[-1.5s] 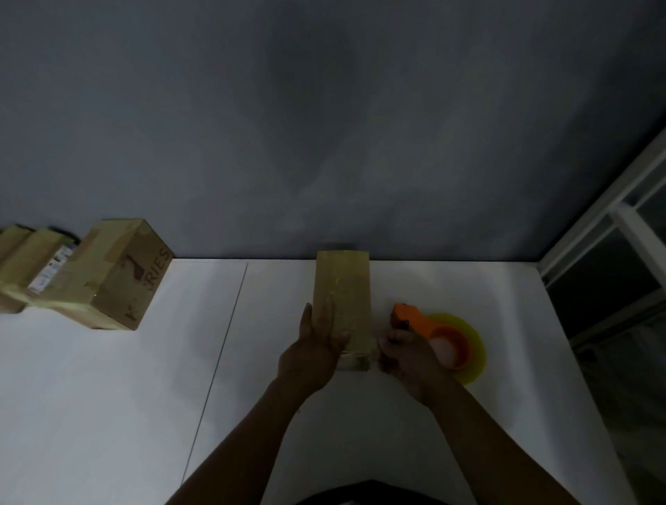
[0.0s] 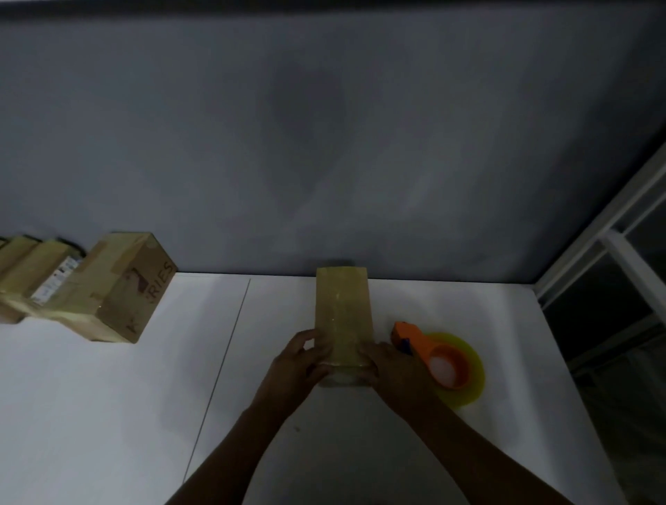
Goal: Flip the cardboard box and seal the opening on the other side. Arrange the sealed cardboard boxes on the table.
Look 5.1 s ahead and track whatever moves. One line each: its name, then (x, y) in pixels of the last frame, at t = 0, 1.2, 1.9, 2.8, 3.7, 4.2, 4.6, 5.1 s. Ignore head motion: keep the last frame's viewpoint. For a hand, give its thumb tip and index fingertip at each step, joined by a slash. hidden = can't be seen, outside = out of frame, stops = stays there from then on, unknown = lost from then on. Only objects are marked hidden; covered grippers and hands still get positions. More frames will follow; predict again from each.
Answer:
plain taped cardboard box: (343, 324) (240, 355) outside (37, 310) (75, 279) (60, 272) (65, 278) (65, 278)
small cardboard box with white label: (44, 275) (44, 275) (44, 275) (44, 275) (44, 275) (41, 271) (11, 317) outside
left hand: (333, 365)/(329, 350) (197, 392)/(207, 373) outside outside (9, 299)/(36, 282) (6, 294)/(17, 260) outside outside
right hand: (360, 361)/(356, 339) (252, 372)/(250, 353) outside outside/(16, 312) (43, 310)/(73, 282) outside/(20, 296) outside outside

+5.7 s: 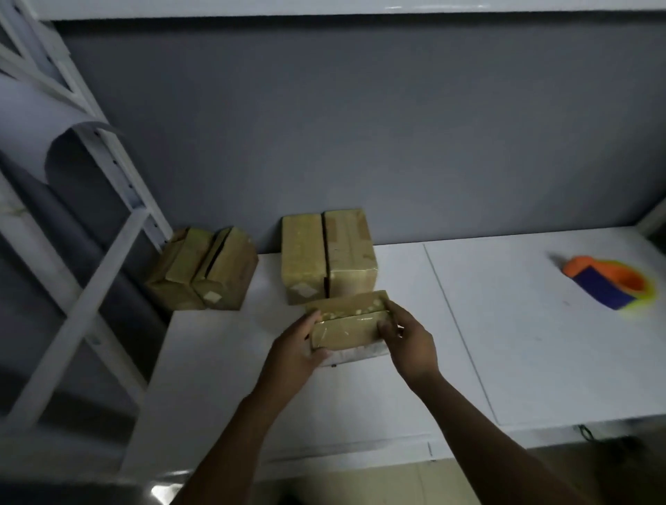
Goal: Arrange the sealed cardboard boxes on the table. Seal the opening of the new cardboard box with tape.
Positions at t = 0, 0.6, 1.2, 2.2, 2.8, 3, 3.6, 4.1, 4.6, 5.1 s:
small cardboard box with white label: (351, 326) (524, 315) (548, 287) (530, 285) stops
orange and blue tape dispenser: (610, 282) (610, 282) (610, 282) (607, 280) (653, 244) (653, 244) (638, 245) (654, 235) (630, 241) (607, 246)
left hand: (332, 348)/(319, 308) (532, 322)/(522, 286) (584, 282)/(549, 254) (572, 281)/(543, 258) (620, 225)/(599, 224) (621, 212)/(615, 222) (608, 227)/(603, 222) (592, 227)/(594, 218) (542, 256)/(539, 249) (534, 262)/(520, 258)
right hand: (381, 318)/(384, 297) (595, 317)/(609, 299) (609, 274)/(609, 257) (612, 294)/(608, 281) outside outside outside/(651, 216) outside (664, 252)/(642, 223) (633, 251)/(607, 226)

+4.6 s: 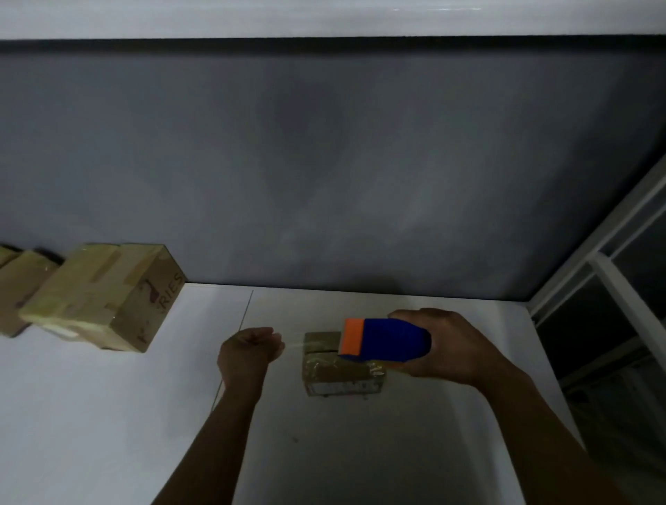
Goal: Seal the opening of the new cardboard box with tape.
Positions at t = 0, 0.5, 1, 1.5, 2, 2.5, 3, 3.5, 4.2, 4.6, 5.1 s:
small cardboard box with white label: (341, 365) (341, 365) (341, 365) (341, 365) (340, 361) (346, 365) (345, 366) (321, 358) (322, 355) (318, 353) (317, 349)
orange and blue tape dispenser: (387, 342) (380, 340) (377, 339) (377, 340) (372, 341) (390, 345) (408, 357) (388, 364) (409, 385) (406, 395) (415, 398)
left hand: (279, 341)/(275, 332) (285, 343)/(278, 335) (289, 352)/(283, 346) (294, 360)/(276, 350) (310, 340)/(304, 323) (328, 336)/(325, 310) (345, 352)/(340, 326) (341, 372)/(344, 340) (343, 369)/(345, 340) (356, 383)/(360, 348) (353, 381)/(355, 348)
right hand: (397, 369)/(386, 323) (383, 356)/(372, 314) (379, 352)/(369, 308) (378, 353)/(369, 311) (376, 355)/(365, 312) (396, 363)/(382, 323) (412, 375)/(403, 337) (393, 382)/(387, 344) (414, 408)/(410, 364) (413, 422)/(405, 372) (421, 425)/(415, 378)

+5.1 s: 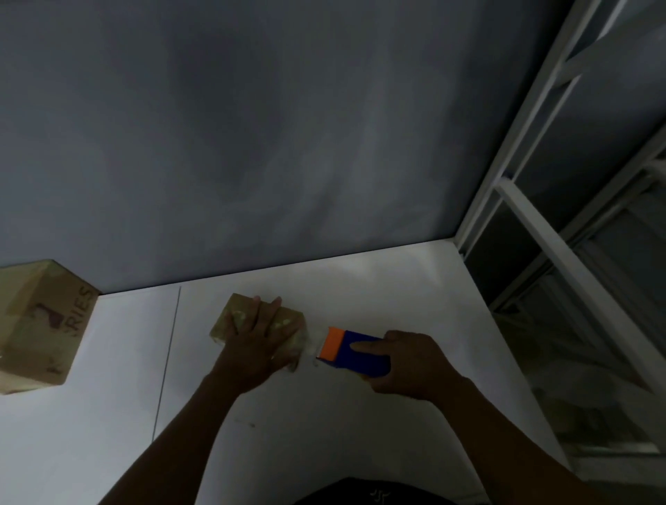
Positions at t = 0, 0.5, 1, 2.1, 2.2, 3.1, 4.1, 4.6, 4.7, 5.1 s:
small cardboard box with white label: (259, 330) (259, 329) (257, 332) (257, 332) (257, 334) (251, 330) (250, 350) (255, 354) stops
orange and blue tape dispenser: (358, 353) (331, 352) (326, 349) (338, 348) (335, 346) (343, 361) (370, 334) (382, 339) stops
left hand: (295, 353)/(295, 320) (296, 350)/(295, 323) (295, 350)/(293, 323) (295, 351)/(294, 321) (295, 350)/(294, 320) (285, 355)/(288, 322) (293, 370)/(273, 320) (296, 369)/(279, 324) (294, 366)/(276, 322) (291, 376)/(274, 320)
right hand: (364, 377)/(353, 335) (323, 366)/(321, 329) (321, 365)/(324, 332) (340, 383)/(337, 347) (340, 387)/(338, 354) (349, 406)/(342, 366) (379, 316)/(389, 309) (334, 318)/(335, 315) (314, 322)/(310, 336) (306, 324)/(302, 336)

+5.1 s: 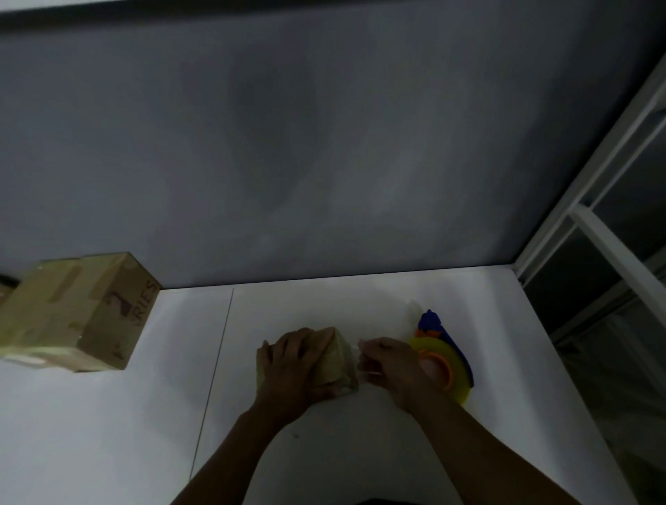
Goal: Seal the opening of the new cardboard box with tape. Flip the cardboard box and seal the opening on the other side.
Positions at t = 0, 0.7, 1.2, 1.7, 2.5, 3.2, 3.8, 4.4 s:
small cardboard box with white label: (307, 364) (313, 366) (313, 367) (335, 352) (348, 328) (341, 337) stops
orange and blue tape dispenser: (439, 362) (439, 362) (439, 362) (439, 362) (433, 370) (383, 341) (371, 332) (372, 330)
left hand: (343, 390)/(328, 331) (350, 395)/(337, 340) (305, 377)/(311, 343) (335, 389)/(329, 334) (354, 351)/(342, 317) (369, 339)/(360, 310) (318, 296)/(325, 293) (301, 306)/(300, 310)
right hand: (361, 338)/(356, 350) (364, 358)/(361, 348) (349, 353)/(340, 349) (346, 357)/(352, 325) (440, 380)/(460, 377) (400, 325)/(396, 292) (371, 363)/(375, 287) (385, 368)/(373, 296)

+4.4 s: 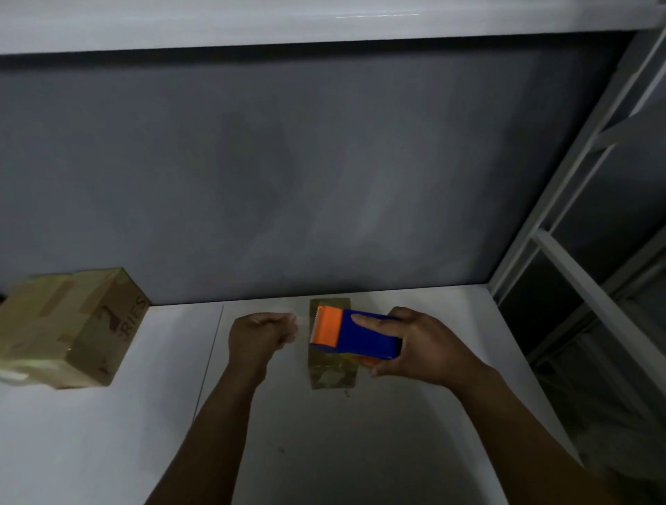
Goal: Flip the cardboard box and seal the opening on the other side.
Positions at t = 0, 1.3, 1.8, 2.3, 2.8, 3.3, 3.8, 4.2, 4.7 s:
small cardboard box with white label: (332, 349) (332, 349) (317, 337) (314, 334) (316, 338) (320, 338) (318, 338) (319, 337) (314, 343)
orange and blue tape dispenser: (357, 335) (370, 358) (358, 368) (344, 374) (368, 379) (384, 385) (372, 389) (355, 382) (394, 371)
left hand: (291, 317)/(291, 320) (298, 354)/(281, 342) (291, 352)/(297, 345) (309, 344)/(296, 317) (309, 346)/(296, 316) (322, 356)/(297, 318) (331, 354)/(321, 330) (331, 355)/(318, 336) (326, 354)/(318, 338)
right hand: (369, 372)/(358, 305) (375, 381)/(366, 336) (362, 397)/(355, 342) (347, 397)/(341, 347) (370, 403)/(362, 353) (388, 407)/(378, 362) (379, 438)/(368, 394) (358, 394)/(350, 360) (392, 355)/(400, 334)

